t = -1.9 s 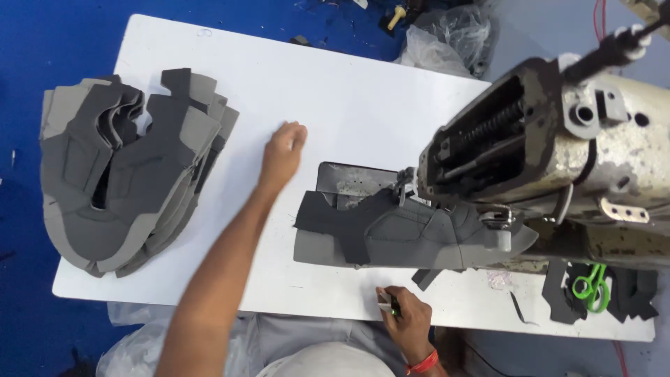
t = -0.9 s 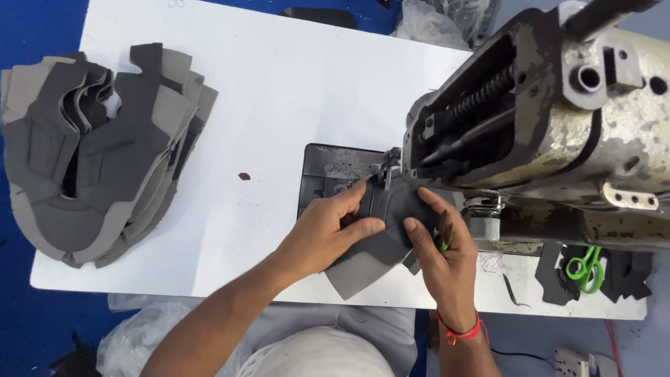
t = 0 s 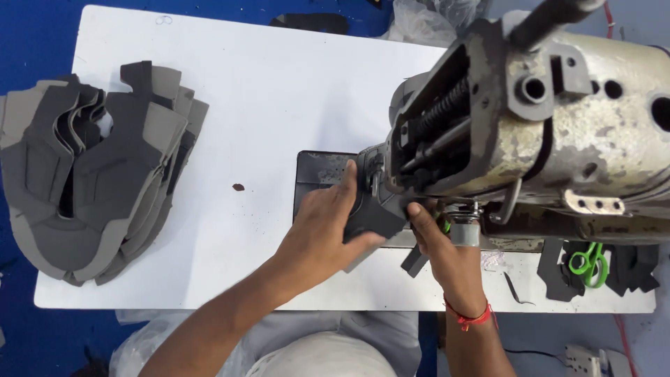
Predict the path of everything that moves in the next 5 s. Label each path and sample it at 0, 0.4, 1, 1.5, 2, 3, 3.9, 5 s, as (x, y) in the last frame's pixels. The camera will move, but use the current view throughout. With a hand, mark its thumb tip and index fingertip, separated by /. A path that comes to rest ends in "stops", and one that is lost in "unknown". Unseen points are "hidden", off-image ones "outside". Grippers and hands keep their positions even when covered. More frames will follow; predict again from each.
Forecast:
green-handled thread snips: (445, 225) (444, 223) (442, 220) (440, 217) (428, 219) (438, 241) (439, 274) (527, 267)
grey and black shoe upper: (379, 204) (378, 200) (378, 197) (380, 199) (368, 199) (357, 179) (352, 151) (356, 207)
left hand: (380, 240)/(347, 157) (372, 216)/(353, 161) (375, 210)/(359, 157) (364, 211)/(360, 157) (363, 183)/(402, 159) (370, 205)/(363, 163) (361, 201)/(341, 164) (352, 301)/(351, 292)
right hand: (414, 205)/(419, 219) (416, 201)/(424, 223) (405, 207)/(414, 224) (401, 216)/(407, 198) (392, 216)/(406, 207) (418, 217)/(422, 201) (423, 260)/(419, 254) (498, 247)/(507, 251)

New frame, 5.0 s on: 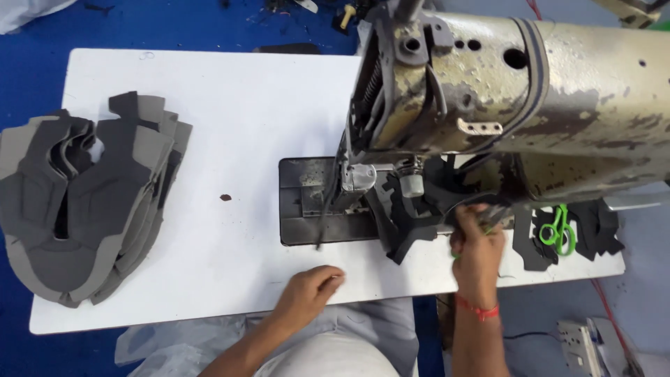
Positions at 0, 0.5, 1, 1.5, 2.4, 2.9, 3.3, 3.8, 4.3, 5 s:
green-handled thread snips: (490, 223) (416, 274) (472, 284) (421, 287) (421, 274) (424, 273) (416, 289) (405, 310) (320, 334) (497, 319)
grey and black shoe upper: (335, 183) (335, 183) (335, 183) (335, 183) (341, 85) (319, 154) (301, 145) stops
grey and black shoe upper: (73, 204) (73, 204) (73, 204) (73, 204) (73, 204) (73, 204) (103, 188) (87, 197) (174, 282) (348, 264)
black Y-shaped fabric piece: (452, 199) (350, 273) (331, 265) (379, 281) (403, 246) (403, 246) (384, 260) (360, 279) (394, 272) (471, 256)
left hand: (342, 282)/(340, 275) (350, 276)/(350, 280) (329, 270)/(323, 277) (309, 266)/(314, 267) (347, 112)/(339, 83) (329, 119)/(324, 109) (83, 185)/(50, 182) (54, 186)/outside (141, 302)/(124, 273) (336, 260)/(334, 234)
right hand: (464, 210)/(471, 212) (388, 270)/(390, 252) (446, 288)/(439, 276) (392, 286)/(388, 282) (405, 264)/(396, 266) (412, 266)/(403, 264) unknown

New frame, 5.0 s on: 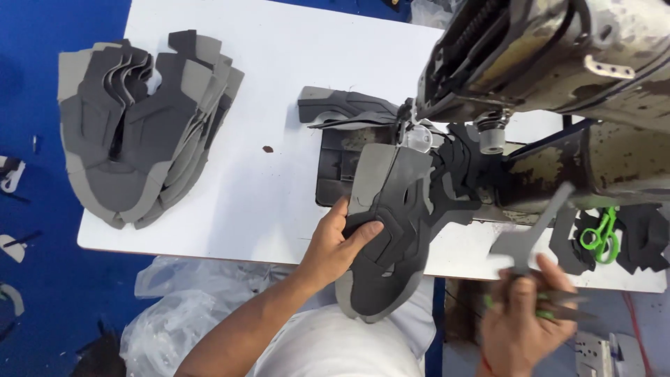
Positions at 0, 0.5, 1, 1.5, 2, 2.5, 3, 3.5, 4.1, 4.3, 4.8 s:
green-handled thread snips: (544, 308) (432, 256) (444, 247) (433, 245) (430, 246) (431, 244) (444, 246) (459, 250) (459, 249) (454, 250) (430, 245)
black Y-shaped fabric piece: (523, 241) (384, 221) (375, 203) (367, 195) (369, 195) (373, 197) (363, 200) (357, 199) (355, 201) (355, 202) (362, 206)
left hand: (378, 226)/(376, 201) (389, 241)/(378, 209) (363, 213)/(366, 207) (352, 204)/(353, 207) (357, 203)/(351, 211) (358, 205)/(358, 207) (369, 218)/(363, 210) (364, 216)/(357, 207) (362, 219)/(355, 211) (362, 219)/(355, 211) (369, 226)/(362, 215)
right hand: (516, 274)/(526, 259) (406, 241)/(407, 224) (426, 233)/(418, 220) (412, 235)/(401, 223) (409, 234)/(399, 222) (398, 233)/(398, 225) (414, 236)/(412, 229) (439, 240)/(430, 230) (433, 240)/(424, 230) (429, 240)/(421, 230) (401, 241)/(390, 229)

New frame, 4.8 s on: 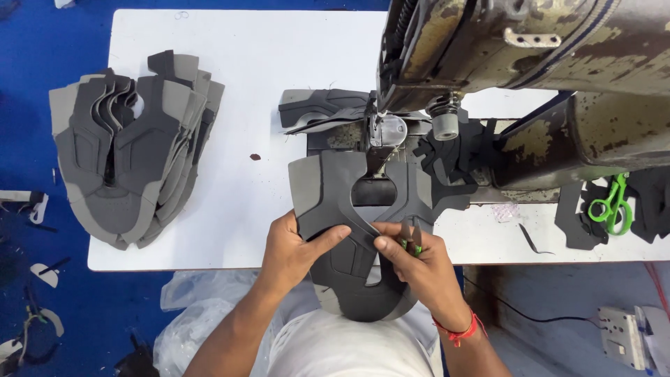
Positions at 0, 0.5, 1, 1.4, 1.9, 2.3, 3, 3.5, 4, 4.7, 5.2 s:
green-handled thread snips: (411, 241) (410, 242) (423, 247) (447, 266) (443, 277) (440, 278) (440, 275) (436, 272) (440, 263) (435, 243) (437, 233)
grey and black shoe upper: (364, 237) (359, 237) (368, 241) (392, 238) (395, 249) (395, 249) (391, 248) (387, 247) (389, 235) (380, 219) (377, 213)
black Y-shaped fabric piece: (338, 209) (343, 208) (353, 211) (378, 224) (377, 235) (378, 235) (374, 229) (374, 226) (378, 211) (376, 192) (374, 187)
left hand: (345, 230)/(339, 219) (339, 227)/(339, 224) (355, 234)/(352, 225) (368, 240)/(365, 205) (367, 234)/(355, 218) (368, 236)/(362, 217) (361, 218)/(355, 213) (361, 211)/(359, 200) (369, 187)/(362, 173) (365, 156)/(356, 145) (366, 175)/(349, 139)
right hand: (381, 240)/(371, 229) (373, 246)/(370, 236) (387, 248)/(382, 237) (415, 261)/(417, 248) (410, 271)/(414, 257) (409, 271)/(412, 258) (408, 270)/(411, 258) (406, 267)/(410, 255) (407, 256)/(411, 244) (401, 236)/(404, 228) (404, 228)/(405, 221)

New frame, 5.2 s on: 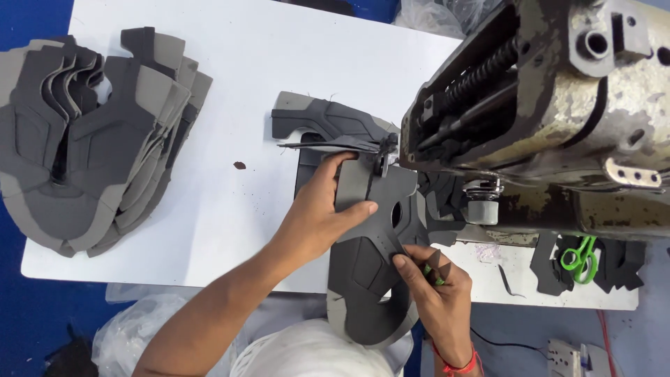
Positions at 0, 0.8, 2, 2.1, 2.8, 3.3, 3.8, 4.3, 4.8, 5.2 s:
green-handled thread snips: (434, 270) (445, 234) (419, 215) (418, 216) (420, 205) (478, 263) (462, 262) (481, 250) (394, 215) (294, 175)
grey and black shoe upper: (335, 123) (335, 123) (335, 123) (335, 123) (335, 123) (335, 123) (335, 123) (346, 76) (219, 52) (262, 70)
grey and black shoe upper: (377, 243) (384, 231) (343, 217) (339, 217) (338, 197) (377, 202) (386, 189) (384, 192) (373, 192) (373, 192)
black Y-shaped fabric piece: (377, 215) (382, 191) (378, 176) (376, 173) (367, 137) (343, 124) (344, 119) (338, 135) (316, 171) (316, 171)
left hand: (374, 207)/(358, 160) (366, 185)/(362, 154) (381, 192)/(372, 144) (380, 192)/(372, 143) (375, 173)/(379, 108) (366, 172)/(347, 125) (350, 156)/(310, 100) (321, 114)/(311, 107) (232, 90)/(189, 72) (269, 148)/(219, 122)
right hand: (400, 260)/(402, 250) (410, 228)/(408, 225) (389, 206)/(379, 210) (389, 206)/(379, 207) (392, 182)/(377, 198) (440, 239)/(452, 216) (430, 240)/(445, 226) (449, 231)/(465, 212) (526, 287)/(517, 250) (276, 188)/(317, 174)

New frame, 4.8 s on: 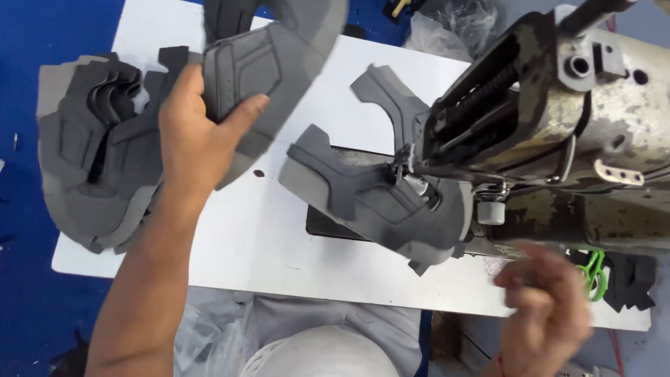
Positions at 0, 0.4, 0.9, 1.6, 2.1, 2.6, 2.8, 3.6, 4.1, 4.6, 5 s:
green-handled thread snips: (406, 219) (322, 178) (367, 294) (448, 239) (456, 216) (456, 213) (449, 212) (458, 210) (458, 203) (447, 206) (442, 209)
grey and black shoe upper: (256, 73) (296, 92) (319, 79) (328, 73) stops
grey and black shoe upper: (387, 199) (387, 199) (387, 199) (384, 203) (386, 188) (385, 180) (384, 177) (389, 175) (387, 171) (388, 174) (385, 186)
black Y-shaped fabric piece: (337, 178) (337, 178) (337, 178) (391, 243) (396, 217) (399, 205) (396, 201) (402, 199) (404, 201) (396, 198) (395, 187)
left hand: (271, 105)/(235, 88) (307, 151)/(270, 128) (357, 154)/(345, 118) (383, 230)/(374, 179) (391, 208)/(375, 159) (399, 220)/(375, 150) (395, 215)/(376, 152) (398, 194)/(389, 163) (396, 198)/(381, 162) (384, 192)/(385, 153) (379, 168)/(395, 164)
right hand: (526, 284)/(518, 254) (305, 189)/(342, 178) (340, 295)/(353, 252) (415, 226)/(426, 200) (427, 201)/(431, 187) (427, 193)/(425, 197) (425, 198)/(423, 189) (432, 190)/(430, 195) (422, 204)/(428, 202) (412, 204)/(419, 194) (413, 201)/(421, 200)

